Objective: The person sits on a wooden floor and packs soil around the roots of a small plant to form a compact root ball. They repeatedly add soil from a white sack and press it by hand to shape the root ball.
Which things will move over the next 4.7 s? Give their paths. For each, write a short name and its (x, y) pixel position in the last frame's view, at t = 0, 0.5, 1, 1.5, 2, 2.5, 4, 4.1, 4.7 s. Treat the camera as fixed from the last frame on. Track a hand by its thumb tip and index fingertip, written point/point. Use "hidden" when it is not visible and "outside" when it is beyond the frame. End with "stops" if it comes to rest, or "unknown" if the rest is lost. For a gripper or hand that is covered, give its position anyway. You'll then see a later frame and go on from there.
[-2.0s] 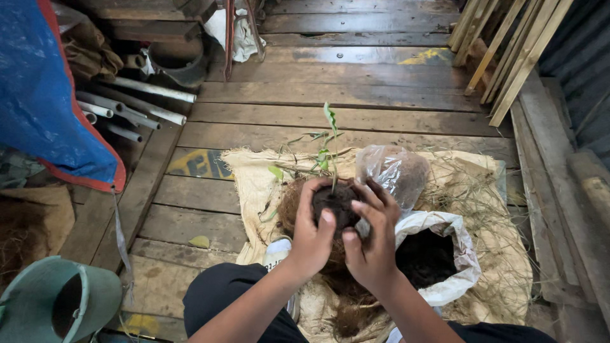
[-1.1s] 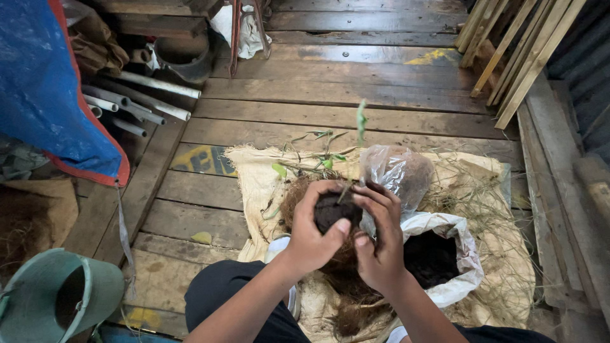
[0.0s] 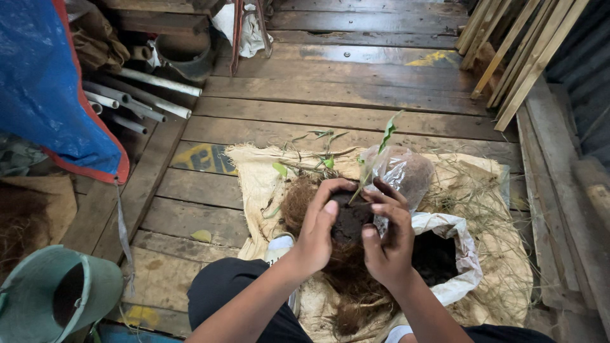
small plant with dark soil root ball: (351, 217) (351, 211) (353, 210) (348, 204) (346, 208) (380, 216) (418, 167) (411, 170) (411, 190)
left hand: (334, 204)/(351, 189) (323, 197)/(348, 176) (332, 200)/(349, 182) (322, 194)/(341, 182) (321, 194)/(341, 186) (375, 245)/(371, 196) (411, 184)/(420, 140) (411, 187)/(417, 142) (418, 221)/(411, 161)
right hand: (363, 225)/(372, 209) (370, 213)/(370, 201) (368, 210)/(378, 182) (355, 223)/(364, 190) (351, 224)/(364, 195) (413, 220)/(386, 184) (435, 171)/(423, 140) (425, 174)/(417, 147) (423, 183)/(418, 160)

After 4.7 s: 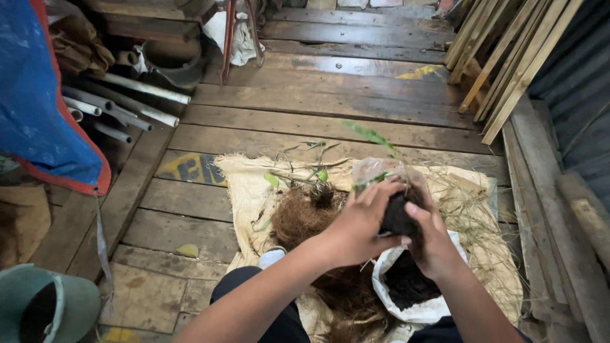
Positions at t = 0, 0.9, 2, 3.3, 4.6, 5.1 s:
small plant with dark soil root ball: (399, 213) (405, 190) (401, 192) (386, 184) (399, 198) (401, 203)
left hand: (407, 246)/(401, 185) (411, 224)/(381, 165) (409, 220)/(395, 160) (384, 192)/(379, 161) (393, 229)/(395, 170) (390, 232)/(396, 180)
right hand: (411, 206)/(406, 182) (422, 195)/(414, 170) (433, 188)/(409, 177) (422, 205)/(394, 177) (425, 188)/(403, 177) (435, 193)/(406, 176)

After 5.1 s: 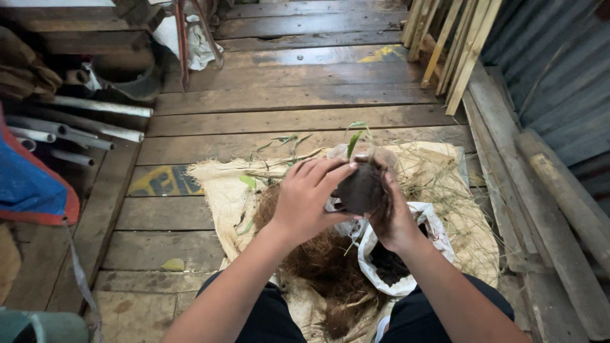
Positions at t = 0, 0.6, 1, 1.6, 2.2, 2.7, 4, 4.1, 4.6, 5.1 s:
small plant with dark soil root ball: (362, 187) (360, 190) (349, 197) (360, 196) (356, 197) (364, 196) (341, 197) (336, 198) (337, 205) (342, 211)
left hand: (356, 217)/(351, 165) (364, 222)/(350, 171) (355, 227)/(351, 174) (355, 226)/(358, 179) (354, 228)/(361, 195) (361, 223)/(372, 211) (320, 185)/(337, 177) (334, 190)/(334, 178) (306, 196)/(331, 175) (311, 211)/(327, 171)
right hand: (392, 172)/(366, 160) (395, 178)/(363, 170) (368, 186)/(350, 175) (379, 196)/(361, 171) (377, 189)/(352, 174) (391, 187)/(362, 168) (341, 216)/(351, 177) (341, 218)/(348, 176) (356, 210)/(344, 182) (352, 218)/(344, 188)

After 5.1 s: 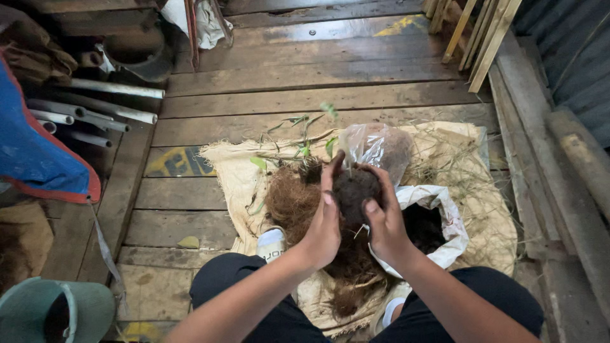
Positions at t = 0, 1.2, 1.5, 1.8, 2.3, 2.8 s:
small plant with dark soil root ball: (356, 195) (343, 236) (344, 235) (340, 229) (347, 236) (347, 240)
left hand: (324, 194)/(343, 155) (317, 217)/(334, 215) (318, 218)/(336, 217) (314, 216)/(331, 214) (326, 222)/(337, 210) (330, 222)/(342, 218)
right hand: (367, 204)/(360, 172) (357, 232)/(355, 203) (346, 240)/(352, 213) (348, 236)/(355, 210) (367, 231)/(355, 218) (361, 239)/(353, 224)

